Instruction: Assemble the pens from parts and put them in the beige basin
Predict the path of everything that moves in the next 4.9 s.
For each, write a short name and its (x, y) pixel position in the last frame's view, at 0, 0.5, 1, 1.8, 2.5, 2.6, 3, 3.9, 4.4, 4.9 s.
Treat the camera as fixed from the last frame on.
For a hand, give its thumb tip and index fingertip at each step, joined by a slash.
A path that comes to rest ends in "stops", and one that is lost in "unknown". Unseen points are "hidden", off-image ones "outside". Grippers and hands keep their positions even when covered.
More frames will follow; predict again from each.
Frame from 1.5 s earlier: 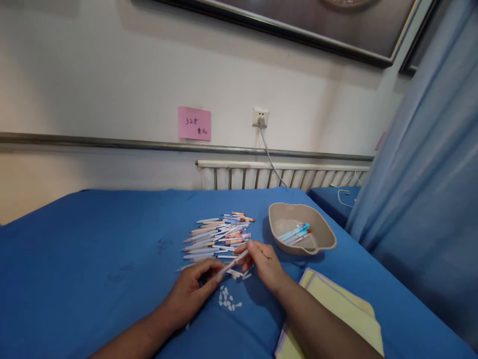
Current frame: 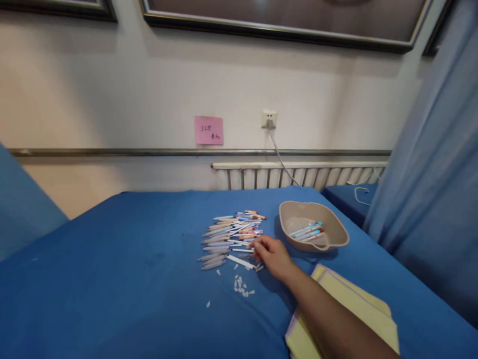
white pen refill: hidden hidden hidden (252, 247) (249, 249) (248, 251) (247, 252) (233, 263) (232, 268) (238, 265)
right hand: (253, 244)/(251, 251) (249, 261)/(247, 261) (250, 268)/(245, 269) (256, 240)/(259, 244) (262, 235)/(262, 244) (261, 237)/(261, 245) (261, 237)/(261, 245) (240, 262)/(245, 266) (239, 275)/(226, 261) (243, 267)/(234, 255)

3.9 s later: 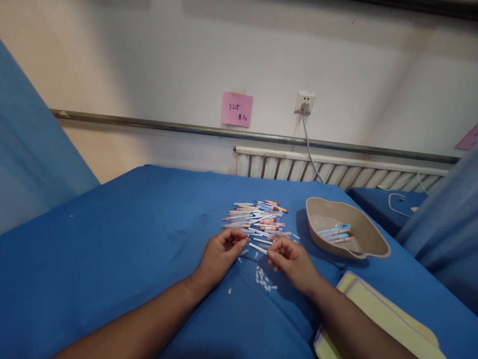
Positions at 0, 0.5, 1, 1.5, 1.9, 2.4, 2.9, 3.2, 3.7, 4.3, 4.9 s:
translucent pen barrel: hidden hidden hidden (241, 253) (242, 248) (242, 246) (242, 245) (242, 244) (241, 243) (242, 241) (244, 249)
left hand: (250, 243)/(247, 240) (256, 252)/(250, 241) (253, 250)/(249, 236) (235, 254)/(233, 256) (237, 251)/(238, 251) (241, 251)/(244, 250) (241, 249)/(244, 249) (241, 248)/(243, 246) (240, 245)/(238, 248) (239, 238)/(234, 252) (242, 243)/(233, 255)
right hand: (268, 250)/(271, 255) (266, 263)/(252, 247) (270, 256)/(260, 242) (274, 246)/(268, 235) (275, 246)/(268, 236) (274, 246)/(268, 236) (273, 248)/(267, 237) (273, 248)/(267, 238) (273, 250)/(267, 241) (270, 255)/(263, 245) (267, 263)/(259, 257)

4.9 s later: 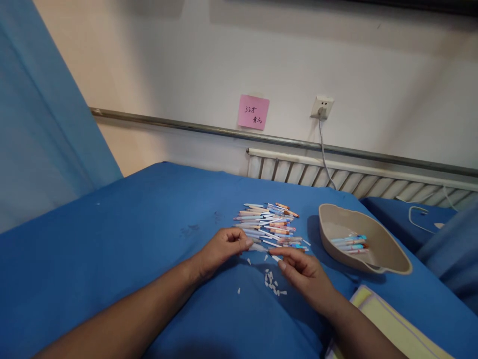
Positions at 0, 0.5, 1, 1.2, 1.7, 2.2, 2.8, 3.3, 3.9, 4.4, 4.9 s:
white pen refill: (276, 258) (277, 265) (284, 280) (285, 280) (286, 286) (271, 243) (262, 234) (256, 230) (253, 228) (260, 237) (260, 239)
translucent pen barrel: (256, 247) (262, 258) (270, 275) (270, 275) (269, 284) (262, 252) (255, 243) (247, 246) (245, 246) (253, 242) (251, 243)
translucent pen top section: hidden hidden hidden hidden hidden hidden hidden hidden (289, 253) (285, 237) (286, 241)
left hand: (255, 242)/(245, 252) (264, 261)/(256, 265) (276, 283)/(271, 285) (274, 282)/(275, 286) (277, 293)/(282, 299) (268, 253)/(268, 256) (262, 239)/(262, 244) (256, 234)/(260, 239) (251, 233)/(259, 234) (260, 243)/(262, 241) (256, 245)/(264, 244)
right hand: (279, 264)/(271, 257) (280, 258)/(285, 273) (283, 253)/(274, 266) (285, 252)/(274, 266) (290, 249)/(272, 260) (312, 228)/(300, 235) (293, 253)/(298, 255) (298, 253)/(296, 251) (293, 257)/(292, 257) (292, 240)/(290, 243) (293, 241)/(291, 244)

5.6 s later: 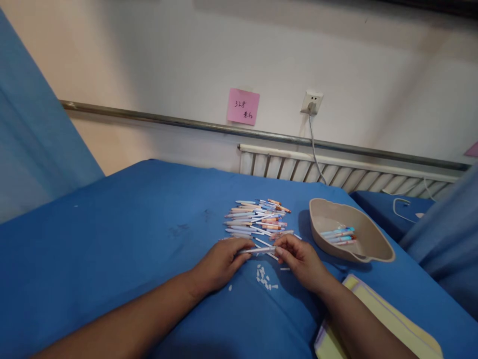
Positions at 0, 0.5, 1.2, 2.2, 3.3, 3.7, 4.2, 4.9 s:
translucent pen barrel: (249, 251) (252, 254) (255, 259) (249, 263) (252, 250) (253, 249) (250, 248) (249, 250)
translucent pen top section: (269, 249) (272, 252) (275, 256) (272, 262) (275, 253) (276, 252) (271, 251) (270, 252)
left hand: (252, 256)/(260, 251) (254, 257)/(261, 258) (256, 264)/(263, 265) (257, 271)/(263, 259) (254, 248)/(249, 252) (253, 243)/(248, 256) (256, 251)/(253, 249) (252, 254)/(254, 252)
right hand: (277, 250)/(275, 253) (276, 256)/(271, 251) (273, 259)/(274, 262) (269, 263)/(271, 265) (274, 252)/(275, 255) (273, 256)/(272, 250) (273, 251)/(276, 261) (275, 246)/(282, 259)

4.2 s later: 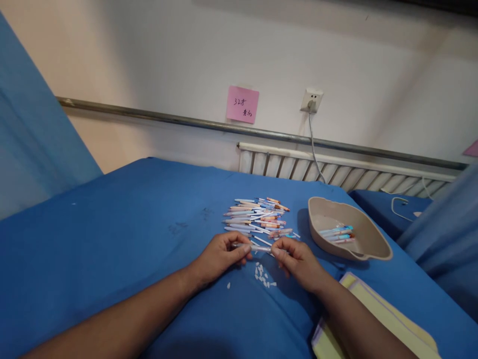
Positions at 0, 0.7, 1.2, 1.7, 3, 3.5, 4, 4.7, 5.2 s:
translucent pen barrel: (248, 246) (248, 248) (257, 254) (262, 255) hidden hidden hidden hidden hidden
left hand: (254, 249)/(251, 247) (251, 252)/(252, 250) (253, 254)/(257, 252) (262, 263)/(265, 262) (333, 213)/(331, 211) (224, 232)/(226, 230) (229, 240)/(234, 241) (238, 245)/(238, 248) (235, 242)/(236, 244)
right hand: (272, 249)/(274, 259) (273, 244)/(280, 257) (272, 235)/(275, 248) (270, 229)/(265, 242) (272, 239)/(263, 232) (270, 244)/(269, 247) (276, 257)/(271, 255) (280, 257)/(272, 254) (278, 235)/(278, 242)

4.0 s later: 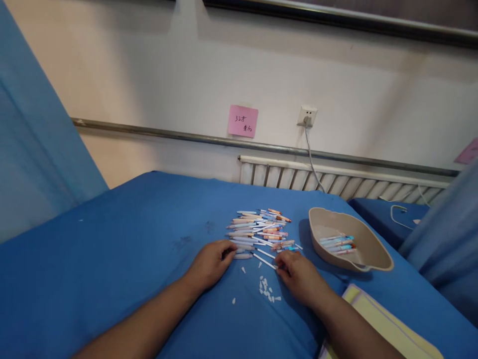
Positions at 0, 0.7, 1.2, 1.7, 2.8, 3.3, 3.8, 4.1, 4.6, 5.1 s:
white pen refill: (267, 254) (268, 252) (273, 258) (278, 256) (276, 256) (275, 253) (274, 252) (272, 254) (268, 260) (263, 274)
translucent pen barrel: (243, 256) (247, 258) (245, 253) (246, 252) (238, 254) (236, 251) (240, 254) (240, 256) (241, 261) (247, 275)
left hand: (235, 252)/(239, 253) (244, 257)/(244, 260) (241, 254)/(242, 256) (241, 257)/(247, 253) (246, 251)/(239, 258) (245, 251)/(239, 252) (250, 256)/(242, 256) (250, 260)/(243, 257) (252, 264)/(246, 262) (255, 280)/(255, 279)
right hand: (282, 269)/(277, 267) (286, 269)/(278, 266) (283, 246)/(282, 253) (292, 240)/(291, 251) (288, 244)/(288, 251) (287, 245)/(287, 251) (287, 245)/(287, 251) (285, 247)/(286, 252) (279, 255)/(281, 258) (269, 274)/(269, 278)

